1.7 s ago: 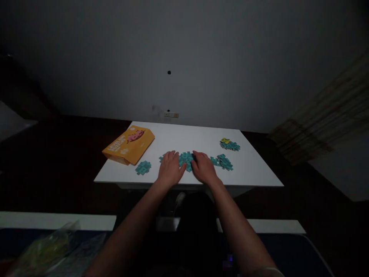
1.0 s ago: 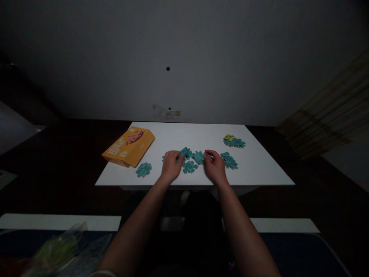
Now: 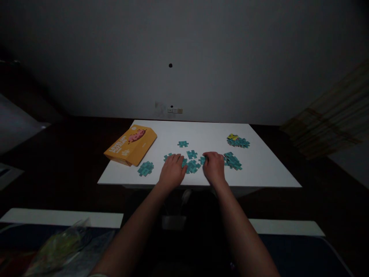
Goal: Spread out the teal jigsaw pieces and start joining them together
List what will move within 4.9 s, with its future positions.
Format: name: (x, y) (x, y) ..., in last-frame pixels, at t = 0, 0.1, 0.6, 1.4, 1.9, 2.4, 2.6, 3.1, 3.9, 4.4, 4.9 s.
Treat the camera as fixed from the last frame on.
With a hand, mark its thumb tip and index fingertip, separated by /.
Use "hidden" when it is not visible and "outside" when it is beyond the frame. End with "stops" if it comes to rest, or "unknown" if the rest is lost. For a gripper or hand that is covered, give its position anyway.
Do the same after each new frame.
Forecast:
teal jigsaw piece: hidden hidden (172, 159) (168, 147) stops
teal jigsaw piece: hidden hidden hidden hidden hidden (183, 167) (186, 165) (173, 167) stops
teal jigsaw piece: hidden hidden hidden hidden hidden hidden hidden hidden hidden (222, 162) (223, 170)
teal jigsaw piece: hidden hidden (197, 164) (207, 150) (207, 150) (207, 150) (207, 150) (207, 150) (207, 150) (207, 150) hidden
left hand: (186, 166)/(186, 158) (185, 166)/(186, 158) (174, 159)/(175, 149) (194, 173)/(192, 163) (187, 176)/(187, 170) (183, 172)/(183, 161) (186, 170)/(185, 163) (202, 176)/(200, 163) (214, 177)/(210, 162) (214, 173)/(207, 158) (218, 148)/(217, 142)
right hand: (208, 158)/(202, 154) (205, 157)/(201, 155) (197, 163)/(197, 158) (207, 167)/(202, 161) (196, 178)/(192, 171) (197, 177)/(193, 169) (210, 171)/(206, 166) (227, 158)/(226, 154) (210, 147)/(209, 144) (223, 167)/(222, 161) (232, 179)/(229, 165)

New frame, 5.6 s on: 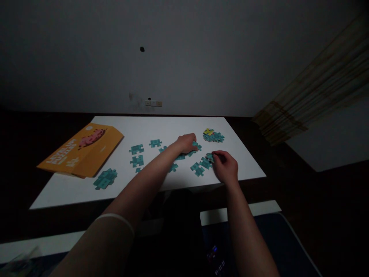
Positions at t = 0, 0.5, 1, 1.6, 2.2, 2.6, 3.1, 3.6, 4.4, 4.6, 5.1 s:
teal jigsaw piece: (172, 167) (172, 167) (172, 167) (172, 167) (172, 167) (172, 167) (172, 167) (172, 167) (169, 169) (166, 173) (167, 173)
left hand: (197, 148)/(195, 140) (189, 137)/(187, 133) (200, 152)/(197, 141) (171, 179)/(171, 163) (170, 180)/(169, 164) (170, 179)/(169, 164) (173, 180)/(172, 162) (145, 179)/(139, 160) (146, 181)/(146, 167) stops
right hand: (215, 155)/(214, 153) (216, 155)/(212, 151) (201, 157)/(202, 148) (210, 134)/(213, 130) (210, 130)/(213, 133) (216, 144)/(214, 143) (190, 161)/(192, 151) (196, 159)/(198, 152) (167, 175)/(169, 170) (169, 178)/(166, 175) (164, 179)/(166, 169)

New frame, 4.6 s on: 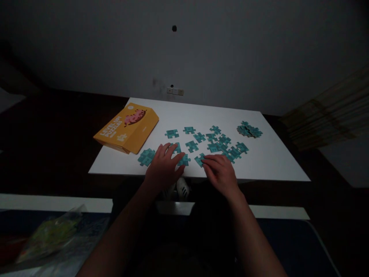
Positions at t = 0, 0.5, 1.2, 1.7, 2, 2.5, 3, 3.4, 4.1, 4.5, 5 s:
teal jigsaw piece: (214, 148) (214, 148) (214, 148) (214, 148) (214, 148) (214, 148) (214, 148) (213, 148) (207, 158) stops
teal jigsaw piece: (201, 160) (201, 161) (194, 162) (193, 161) (193, 161) stops
left hand: (182, 165)/(184, 154) (182, 165)/(182, 154) (183, 165)/(184, 153) (183, 166)/(183, 154) (184, 166)/(183, 155) (185, 166)/(182, 155) (191, 173)/(192, 155) (191, 169)/(192, 159) stops
right hand: (206, 165)/(202, 162) (200, 166)/(202, 156) (195, 167)/(192, 158) (194, 167)/(190, 159) (194, 166)/(189, 157) (193, 166)/(189, 157) (226, 157)/(221, 155) (215, 156)/(212, 146) (208, 164)/(208, 151) stops

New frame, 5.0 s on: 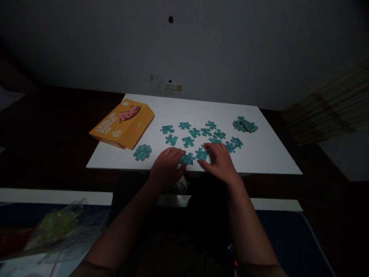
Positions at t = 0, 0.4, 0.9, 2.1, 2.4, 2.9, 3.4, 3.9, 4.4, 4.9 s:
teal jigsaw piece: (167, 129) (167, 129) (167, 129) (167, 129) (167, 129) (168, 130) (203, 155) (201, 157) (194, 158) (194, 157)
left hand: (185, 163)/(187, 154) (184, 163)/(188, 155) (184, 164)/(187, 156) (183, 165)/(184, 161) (183, 166)/(183, 161) (183, 166)/(184, 161) (182, 164)/(184, 160) (183, 164)/(184, 160) (183, 164)/(185, 160) (183, 164)/(185, 154)
right hand: (200, 160)/(202, 146) (209, 160)/(203, 145) (196, 149)/(191, 143) (174, 145)/(171, 136) (177, 144)/(175, 137) (170, 133)/(164, 124) (207, 151)/(206, 149) (205, 153)/(203, 151) (199, 154)/(198, 152) (199, 153)/(198, 152)

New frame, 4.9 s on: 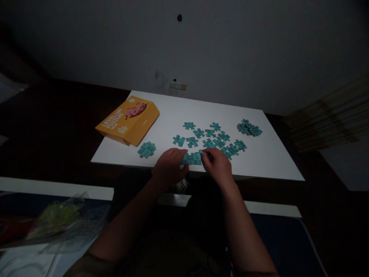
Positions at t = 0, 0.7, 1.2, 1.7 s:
teal jigsaw piece: (197, 158) (197, 158) (197, 158) (211, 153)
left hand: (186, 164)/(188, 154) (185, 163)/(186, 143) (185, 164)/(187, 145) (185, 163)/(187, 147)
right hand: (203, 154)/(202, 153) (203, 154)/(202, 152) (203, 154)/(203, 152) (217, 150)/(221, 147)

